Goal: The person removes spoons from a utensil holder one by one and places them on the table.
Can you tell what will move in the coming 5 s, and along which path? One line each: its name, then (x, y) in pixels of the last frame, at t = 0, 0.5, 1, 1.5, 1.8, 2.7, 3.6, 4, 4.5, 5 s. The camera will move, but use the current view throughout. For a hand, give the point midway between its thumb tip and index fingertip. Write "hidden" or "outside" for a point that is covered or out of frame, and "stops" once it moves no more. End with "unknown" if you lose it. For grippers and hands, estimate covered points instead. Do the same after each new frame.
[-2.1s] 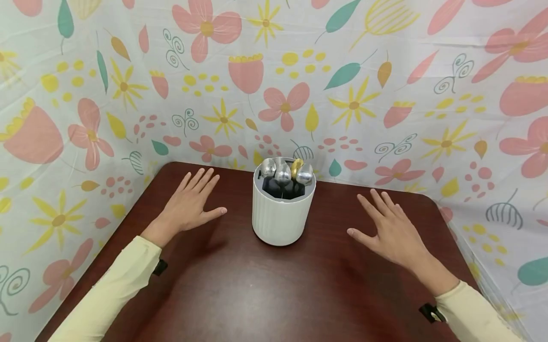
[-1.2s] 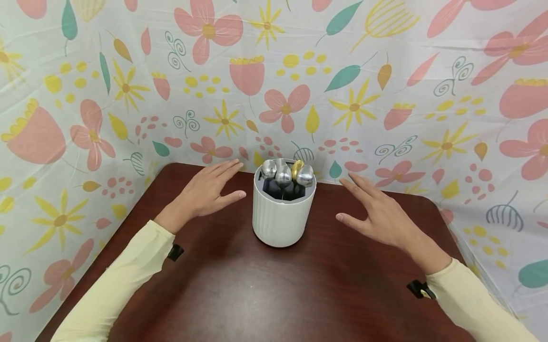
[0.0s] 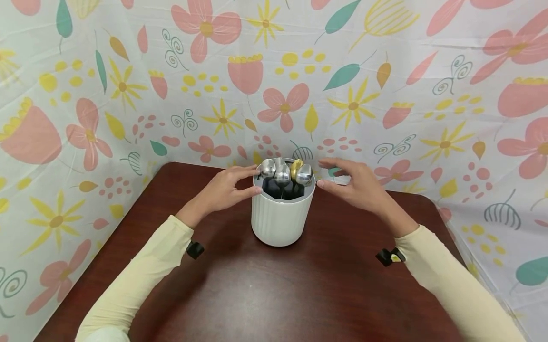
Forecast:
silver spoon: (304, 176) (304, 176) (303, 174) (303, 175) (302, 175) (301, 172) (309, 154) (309, 147) (321, 140) (335, 146)
right hand: (327, 173) (318, 172) (317, 174) (318, 175) (316, 174) (316, 168) (326, 145) (329, 128) (342, 115) (355, 124)

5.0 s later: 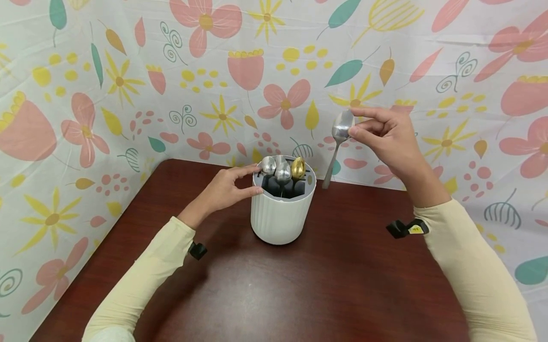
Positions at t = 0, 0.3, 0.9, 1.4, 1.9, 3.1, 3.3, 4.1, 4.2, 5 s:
silver spoon: (337, 144) (342, 158) (342, 180) (338, 196) (330, 208) (325, 220) (325, 220) (323, 220) stops
right hand: (358, 122) (362, 136) (361, 158) (356, 174) (346, 186) (339, 201) (340, 201) (337, 202) stops

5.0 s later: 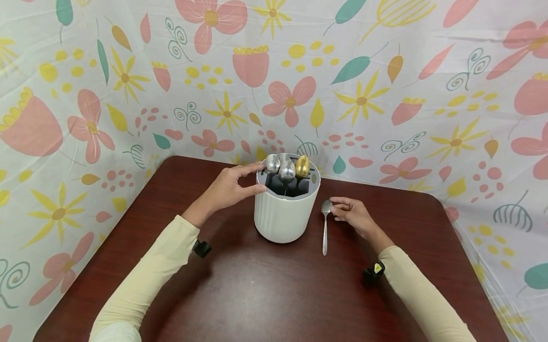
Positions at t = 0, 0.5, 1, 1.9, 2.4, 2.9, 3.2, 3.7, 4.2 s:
right hand: (339, 203) (338, 206) (339, 208) (347, 195) (348, 176) (333, 164) (323, 163) (316, 166) (314, 167)

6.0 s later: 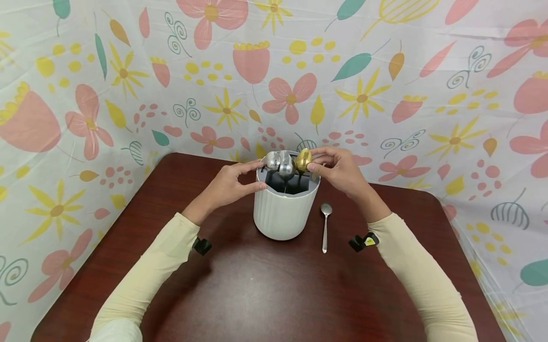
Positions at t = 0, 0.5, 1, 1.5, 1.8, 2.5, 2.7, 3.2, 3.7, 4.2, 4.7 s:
gold spoon: (303, 162) (305, 160) (307, 156) (311, 148) (315, 139) (336, 139) (342, 145) (354, 161) (356, 178) (357, 194) (352, 210)
right hand: (316, 161) (320, 152) (324, 144) (329, 132) (336, 120) (355, 118) (362, 123) (372, 141) (374, 158) (374, 176) (368, 193)

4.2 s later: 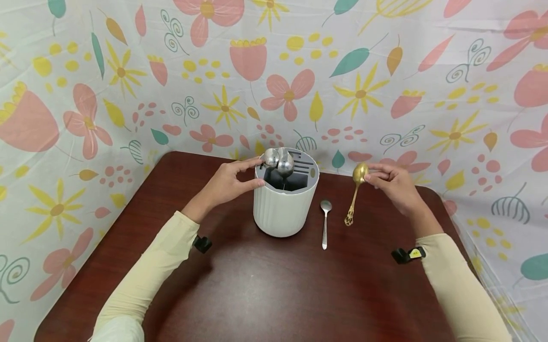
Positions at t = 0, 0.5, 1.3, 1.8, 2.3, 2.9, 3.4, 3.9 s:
gold spoon: (356, 190) (352, 207) (347, 218) (347, 219) (345, 220) stops
right hand: (373, 172) (367, 189) (361, 200) (362, 201) (358, 201) (356, 201) stops

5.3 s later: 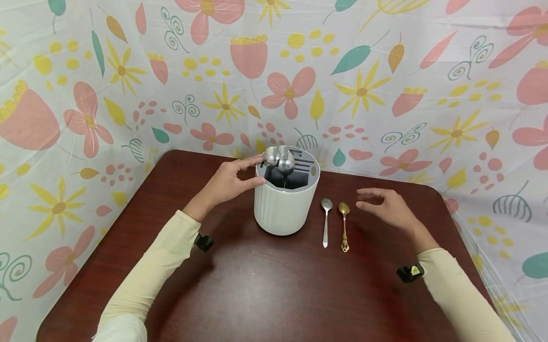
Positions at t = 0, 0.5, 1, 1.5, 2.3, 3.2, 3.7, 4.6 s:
right hand: (365, 198) (366, 178) (353, 157) (324, 144) (302, 156) (299, 163) stops

